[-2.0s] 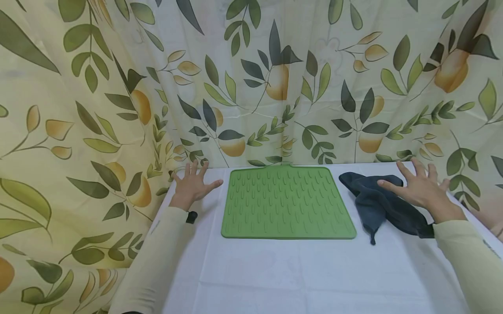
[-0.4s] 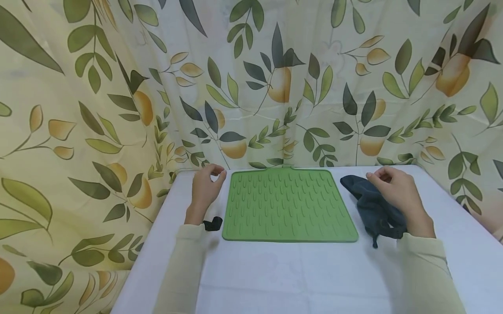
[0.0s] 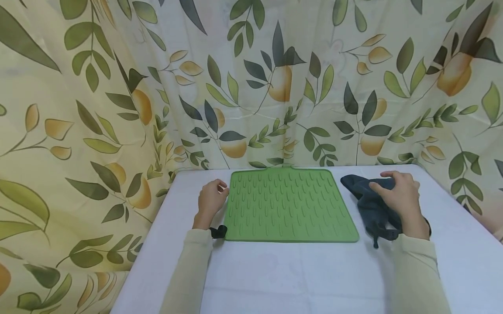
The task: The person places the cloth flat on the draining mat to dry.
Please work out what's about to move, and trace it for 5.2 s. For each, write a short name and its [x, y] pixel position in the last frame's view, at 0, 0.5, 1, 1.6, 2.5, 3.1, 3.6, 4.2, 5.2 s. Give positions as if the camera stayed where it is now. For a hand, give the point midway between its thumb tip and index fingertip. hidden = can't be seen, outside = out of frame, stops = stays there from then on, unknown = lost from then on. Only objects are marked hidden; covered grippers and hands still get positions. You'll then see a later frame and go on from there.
dark blue-gray cloth: [378, 204] [377, 201] [376, 200] [375, 198] [374, 183] [367, 182] [354, 179] [336, 177] [302, 185]
right hand: [385, 179] [388, 194] [385, 199] [384, 193] [395, 172] [391, 168] [378, 164] [360, 163] [323, 172]

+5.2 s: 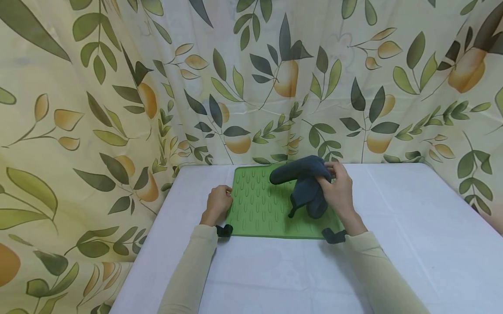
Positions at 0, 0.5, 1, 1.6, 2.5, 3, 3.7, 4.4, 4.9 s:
dark blue-gray cloth: [307, 181] [294, 194] [291, 202] [290, 200] [291, 202] [291, 202] [291, 199] [292, 190] [292, 192]
left hand: [240, 193] [240, 192] [240, 192] [240, 192] [257, 187] [271, 192] [265, 177] [260, 163] [263, 167]
right hand: [328, 169] [312, 180] [305, 190] [299, 199] [325, 185] [321, 187] [327, 178] [335, 169] [335, 172]

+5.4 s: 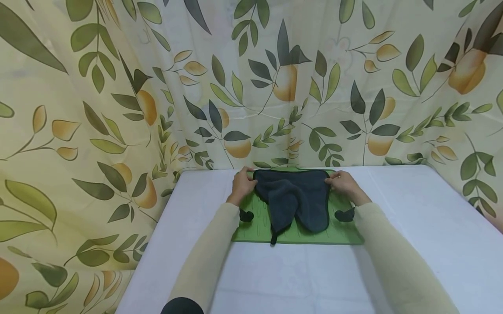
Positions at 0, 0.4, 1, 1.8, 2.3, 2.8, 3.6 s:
left hand: [264, 175] [265, 186] [288, 225] [264, 203] [259, 218] [253, 227] [256, 215]
right hand: [337, 180] [340, 192] [324, 227] [345, 208] [343, 223] [346, 221] [347, 228]

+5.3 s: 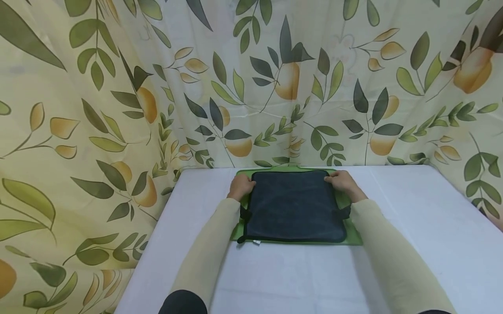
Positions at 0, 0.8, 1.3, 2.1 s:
left hand: [260, 184] [261, 176] [260, 185] [259, 208]

